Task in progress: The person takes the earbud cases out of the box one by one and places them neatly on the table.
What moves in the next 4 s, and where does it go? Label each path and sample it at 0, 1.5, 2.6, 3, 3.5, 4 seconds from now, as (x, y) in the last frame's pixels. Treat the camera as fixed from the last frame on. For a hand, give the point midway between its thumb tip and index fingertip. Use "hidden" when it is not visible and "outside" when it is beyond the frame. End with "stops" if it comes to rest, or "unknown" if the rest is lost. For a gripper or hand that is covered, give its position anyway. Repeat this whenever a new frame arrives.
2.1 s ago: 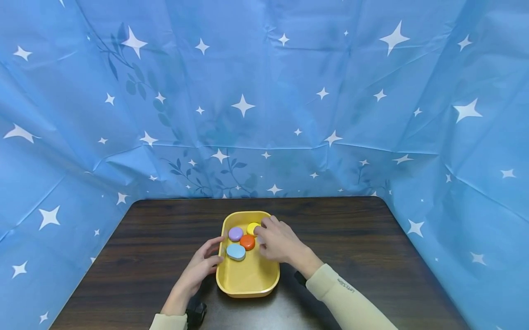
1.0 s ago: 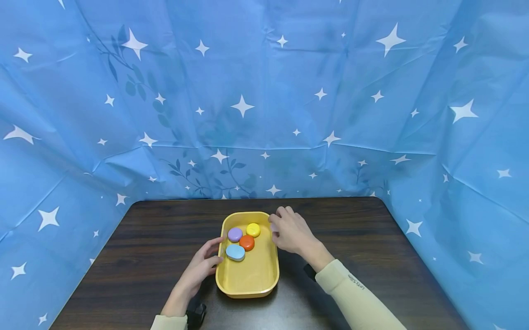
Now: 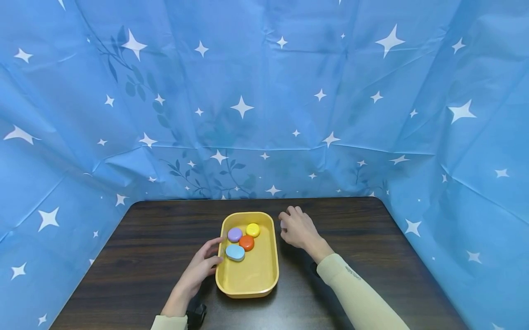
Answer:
right hand: (286, 225) (287, 230) (284, 221) (279, 221) (273, 225) (262, 232)

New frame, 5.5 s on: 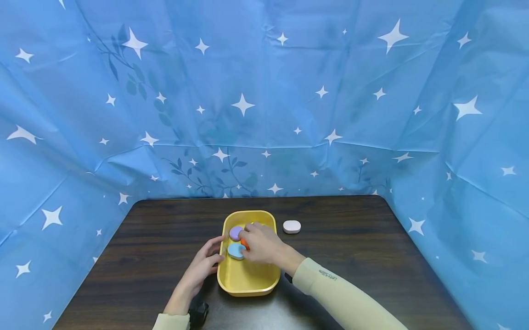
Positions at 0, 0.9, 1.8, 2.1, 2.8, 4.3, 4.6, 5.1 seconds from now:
light blue earbud case: (236, 250) (235, 252) (234, 253) (235, 255) (237, 261) (244, 254) (245, 250) (250, 245)
right hand: (244, 247) (239, 258) (239, 257) (240, 258) (242, 266) (244, 260) (245, 254) (251, 248)

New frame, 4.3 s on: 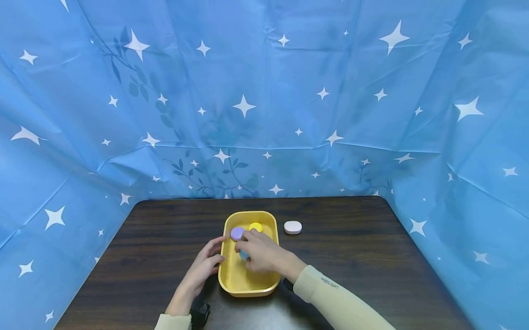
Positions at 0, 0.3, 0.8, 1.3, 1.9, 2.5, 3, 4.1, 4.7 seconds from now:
light blue earbud case: (245, 255) (246, 251) (251, 245) (261, 241) (272, 236) (280, 232) (286, 229) (301, 219) (303, 220)
right hand: (245, 261) (246, 255) (252, 249) (261, 244) (272, 239) (280, 234) (286, 231) (301, 222) (304, 221)

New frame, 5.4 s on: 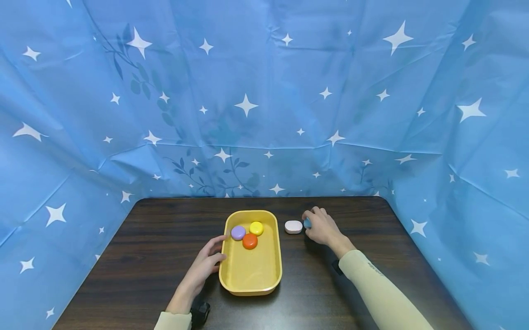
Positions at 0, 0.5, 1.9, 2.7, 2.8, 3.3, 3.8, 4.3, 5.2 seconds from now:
right hand: (309, 226) (310, 228) (309, 219) (300, 218) (299, 218) (292, 218) (285, 218) (277, 217) (262, 224)

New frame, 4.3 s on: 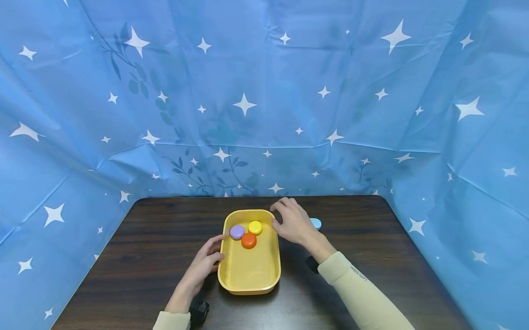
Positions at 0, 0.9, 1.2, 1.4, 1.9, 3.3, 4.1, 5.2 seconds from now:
right hand: (276, 217) (261, 223) (258, 226) (256, 229) (252, 235) (246, 247) (247, 255) (248, 256)

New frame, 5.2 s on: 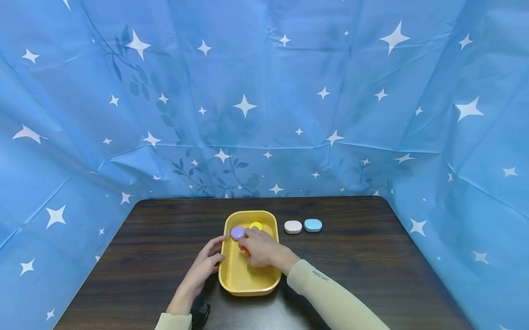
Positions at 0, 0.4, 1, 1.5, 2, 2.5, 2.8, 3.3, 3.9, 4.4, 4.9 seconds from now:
orange-red earbud case: (247, 251) (247, 250) (248, 246) (252, 244) (258, 241) (264, 239) (268, 237) (277, 233) (287, 231) (297, 230) (305, 233)
right hand: (249, 257) (249, 255) (249, 250) (252, 248) (259, 245) (264, 242) (269, 240) (278, 237) (288, 234) (298, 232) (306, 235)

